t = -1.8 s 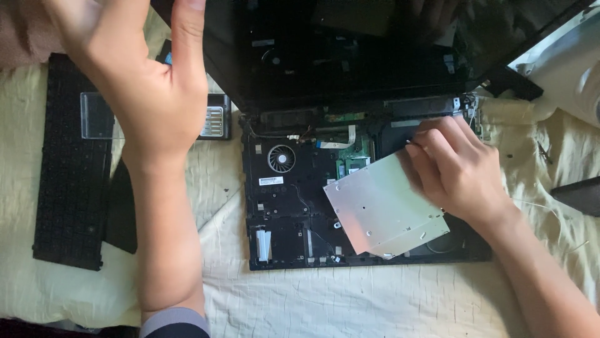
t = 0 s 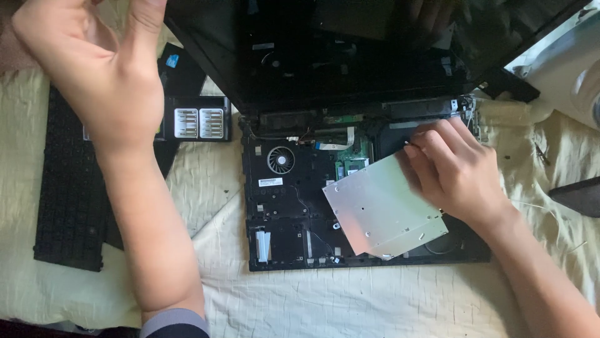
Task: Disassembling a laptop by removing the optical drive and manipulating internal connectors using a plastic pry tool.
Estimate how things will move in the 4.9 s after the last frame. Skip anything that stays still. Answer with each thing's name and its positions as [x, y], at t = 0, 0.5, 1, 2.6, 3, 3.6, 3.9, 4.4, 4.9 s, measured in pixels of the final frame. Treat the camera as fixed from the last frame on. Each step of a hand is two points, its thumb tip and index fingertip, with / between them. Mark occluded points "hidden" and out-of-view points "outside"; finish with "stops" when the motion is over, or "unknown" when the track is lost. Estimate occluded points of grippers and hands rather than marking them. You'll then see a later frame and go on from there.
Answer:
silver optical drive: [394, 200] [394, 200] [394, 200] [394, 200] [394, 200] [394, 200] [398, 203] [406, 207] [413, 184]
right hand: [412, 141]/[415, 143] [413, 142]/[416, 143] [411, 140]/[414, 142] [412, 141]/[414, 144] [436, 140]/[436, 142] [523, 109]/[529, 96] [512, 103]/[527, 95] [526, 100]/[529, 95] [519, 102]/[526, 96]

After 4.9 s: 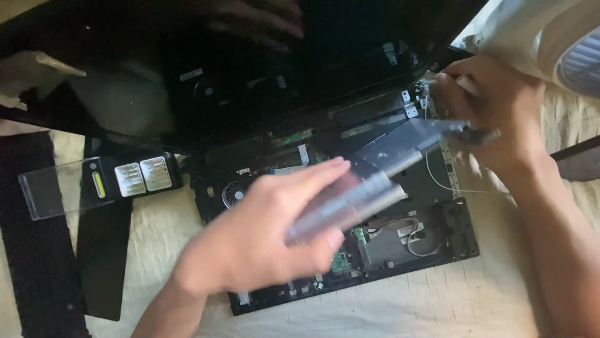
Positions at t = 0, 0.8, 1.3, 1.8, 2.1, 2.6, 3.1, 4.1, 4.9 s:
silver optical drive: [380, 178] [317, 157] [286, 132] [54, 103] [171, 74] [225, 62] [273, 114] [220, 16] outside
left hand: [330, 241]/[343, 164] [283, 192]/[288, 148] [196, 249]/[85, 225] outside [61, 234]/outside [29, 259]/[19, 243] [155, 197]/[17, 336] outside outside
right hand: [447, 81]/[452, 74] [453, 87]/[444, 73] [460, 140]/[465, 122] [407, 117]/[407, 105] [402, 114]/[404, 101] [405, 117]/[407, 104] [423, 106]/[426, 91] [433, 98]/[438, 82] [440, 90]/[442, 73]

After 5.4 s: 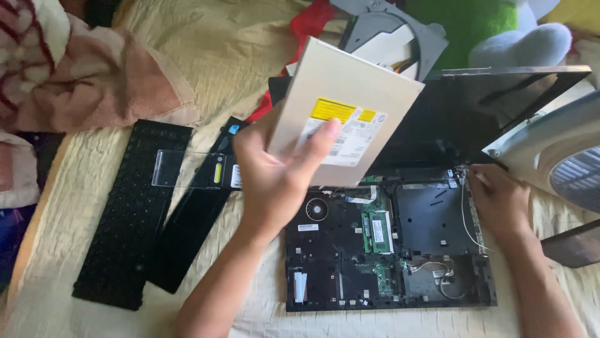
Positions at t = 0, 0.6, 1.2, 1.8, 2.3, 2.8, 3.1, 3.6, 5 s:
silver optical drive: [354, 99] [411, 139] [408, 145] [423, 152] [418, 156] [436, 163] [395, 164] [386, 186] [329, 198]
left hand: [329, 132]/[328, 114] [338, 133]/[372, 132] [353, 144]/[384, 142] [367, 149]/[393, 152] [363, 158]/[383, 160] [396, 161]/[387, 170] [383, 162]/[381, 162] [372, 174]/[379, 161] [294, 185]/[316, 175]
right hand: [473, 176]/[475, 167] [468, 174]/[469, 166] [471, 171]/[472, 162] [474, 172]/[474, 160] [476, 176]/[477, 162] [478, 189]/[481, 189] [473, 176]/[473, 165] [453, 194]/[457, 182] [430, 195]/[435, 189]

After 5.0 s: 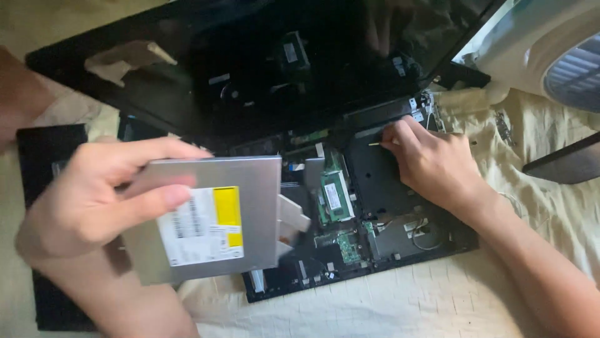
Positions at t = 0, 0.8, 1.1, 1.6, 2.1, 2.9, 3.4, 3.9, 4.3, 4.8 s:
silver optical drive: [220, 218] [110, 225] [55, 219] [82, 206] [86, 219] stops
white screwdriver handle: hidden hidden hidden hidden hidden [395, 168] [386, 168] [378, 166] [377, 149] [376, 141]
small metal screwdriver bit: [375, 144] [372, 151] [368, 148] [369, 145] [370, 146] [366, 170] [357, 168] [347, 158] [345, 153] [343, 146]
left hand: [180, 205]/[212, 178] [74, 200]/[95, 179] [11, 194]/[18, 173] [48, 197]/[45, 175] [67, 171]/[60, 159] [344, 177]/[335, 161] [350, 169]/[349, 167] [344, 161]/[345, 154] [343, 158]/[342, 152] [339, 154]/[338, 145]
right hand: [393, 139]/[397, 133] [387, 146]/[394, 140] [384, 141]/[386, 138] [385, 138]/[384, 134] [389, 140]/[385, 133] [380, 172]/[378, 170] [370, 166]/[367, 163] [371, 173]/[369, 155] [385, 152]/[386, 140] [386, 146]/[389, 137]

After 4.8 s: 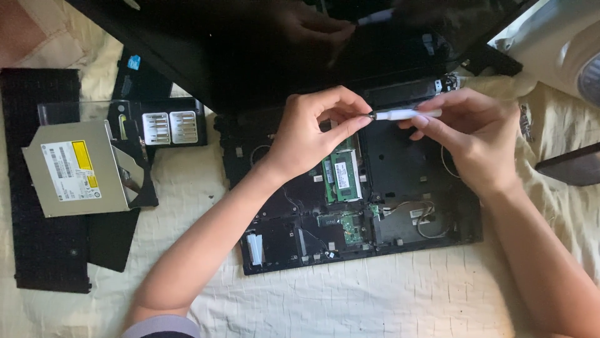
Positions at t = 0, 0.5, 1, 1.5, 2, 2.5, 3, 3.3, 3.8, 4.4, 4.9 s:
white screwdriver handle: [407, 115] [405, 121] [415, 117] [430, 142] [403, 162] [377, 171] [379, 170] [379, 170] [381, 169] [419, 156] [429, 134]
small metal screwdriver bit: [371, 115] [368, 128] [377, 123] hidden hidden hidden hidden hidden hidden [374, 156] [383, 141]
left hand: [367, 124]/[368, 114] [375, 143]/[377, 104] [371, 129]/[371, 124] [370, 125]/[371, 120] [362, 116]/[368, 116] [362, 119]/[367, 122] [361, 121]/[368, 122] [362, 122]/[367, 123] [360, 122]/[367, 123] [366, 137]/[369, 144] [375, 148]/[376, 143]
right hand: [417, 121]/[422, 111] [417, 125]/[420, 116] [432, 115]/[431, 109] [418, 147]/[425, 136] [392, 163]/[398, 159] [370, 172]/[372, 163] [374, 174]/[376, 163] [374, 174]/[375, 164] [375, 173]/[377, 163] [421, 153]/[427, 146] [449, 125]/[439, 123]

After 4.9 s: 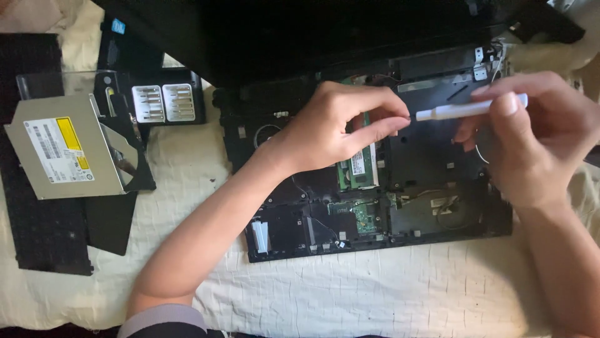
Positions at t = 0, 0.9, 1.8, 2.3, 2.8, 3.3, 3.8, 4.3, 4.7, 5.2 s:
white screwdriver handle: [471, 109] [476, 102] [453, 117] [438, 123] [437, 122] [431, 122] [420, 122] stops
left hand: [402, 128]/[404, 121] [403, 126]/[407, 117] [401, 127]/[406, 118] [403, 127]/[403, 122] [403, 126]/[403, 120] [403, 124]/[404, 119] [400, 111]/[400, 109] stops
right hand: [499, 98]/[484, 96] [507, 87]/[488, 90] [462, 108]/[464, 102] [437, 118]/[438, 111] [436, 119]/[439, 113] [431, 119]/[431, 113] [419, 134]/[419, 116] stops

